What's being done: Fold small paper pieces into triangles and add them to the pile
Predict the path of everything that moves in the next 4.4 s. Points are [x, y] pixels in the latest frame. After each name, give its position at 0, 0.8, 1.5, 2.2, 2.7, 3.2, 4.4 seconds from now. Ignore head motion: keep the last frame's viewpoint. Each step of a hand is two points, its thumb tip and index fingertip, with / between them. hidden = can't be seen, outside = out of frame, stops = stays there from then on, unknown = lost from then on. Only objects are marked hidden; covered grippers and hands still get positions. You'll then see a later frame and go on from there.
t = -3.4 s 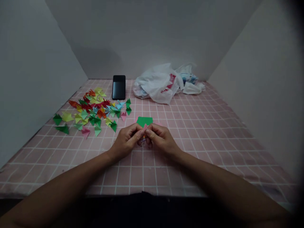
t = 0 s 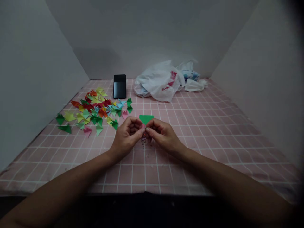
left hand: [146, 130]/[141, 126] [145, 130]/[142, 127] [144, 130]/[144, 130] [147, 129]/[142, 130] [148, 132]/[144, 132] [145, 129]/[142, 131] [148, 131]/[143, 129]

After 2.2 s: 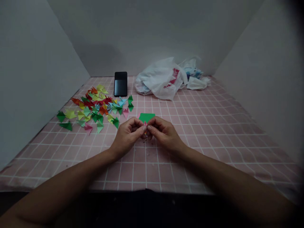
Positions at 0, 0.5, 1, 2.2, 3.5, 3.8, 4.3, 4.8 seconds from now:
small pink folded paper: [145, 125] [146, 128] [146, 130] [146, 127] [146, 130] stops

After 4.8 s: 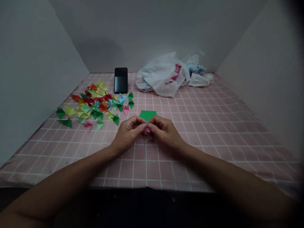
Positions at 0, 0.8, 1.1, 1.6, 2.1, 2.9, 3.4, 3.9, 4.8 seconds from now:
small pink folded paper: [147, 129] [148, 127] [147, 129] [146, 128] [147, 127] [148, 123] [148, 123] [148, 128] [149, 121]
left hand: [149, 125]/[146, 125] [150, 124]/[146, 125] [149, 126]/[145, 126] [148, 124]/[145, 127] [147, 123]/[144, 126] [149, 124]/[146, 125] [149, 123]/[146, 125] [149, 126]/[145, 132] [146, 123]/[144, 122]
right hand: [146, 124]/[148, 130] [148, 124]/[149, 130] [147, 125]/[149, 130] [147, 125]/[149, 130] [147, 123]/[148, 129] [145, 124]/[149, 130] [147, 125]/[149, 129] [149, 123]/[152, 127] [146, 123]/[149, 120]

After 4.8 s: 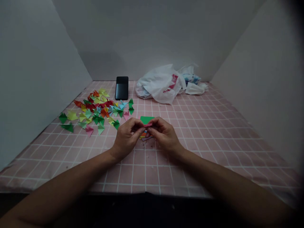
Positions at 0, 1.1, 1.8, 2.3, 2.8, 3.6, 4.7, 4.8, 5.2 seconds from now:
right hand: [145, 129]/[148, 125] [151, 128]/[149, 130] [150, 129]/[148, 133] [150, 130]/[148, 134] [150, 126]/[149, 129] [150, 126]/[149, 131] [149, 127]/[150, 127] [148, 129]/[148, 129] [147, 130]/[147, 134]

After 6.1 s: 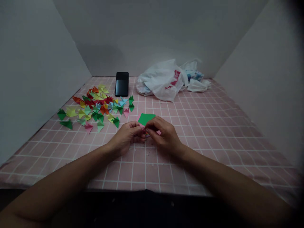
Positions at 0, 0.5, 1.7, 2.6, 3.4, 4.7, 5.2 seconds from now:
left hand: [147, 129]/[143, 129] [147, 129]/[143, 130] [148, 125]/[144, 129] [143, 121]/[140, 124] [143, 123]/[143, 125] [145, 123]/[145, 127] [146, 124]/[145, 127]

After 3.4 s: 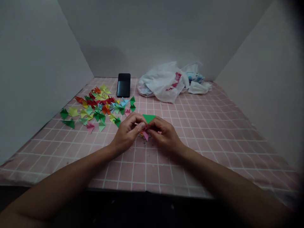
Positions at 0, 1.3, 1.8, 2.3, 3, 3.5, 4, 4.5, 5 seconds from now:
small pink folded paper: [146, 133] [147, 126] [147, 126] [147, 126] [147, 127] [148, 123] stops
left hand: [145, 124]/[145, 126] [147, 124]/[146, 127] [148, 124]/[146, 128] [148, 125]/[144, 130] [150, 131]/[148, 126] [146, 126]/[146, 125] [146, 124]/[147, 128] [149, 127]/[146, 130] [146, 125]/[144, 128]
right hand: [146, 129]/[147, 132] [152, 126]/[149, 129] [151, 125]/[148, 130] [151, 127]/[148, 130] [150, 126]/[150, 130] [153, 124]/[152, 128] [150, 125]/[148, 130] stops

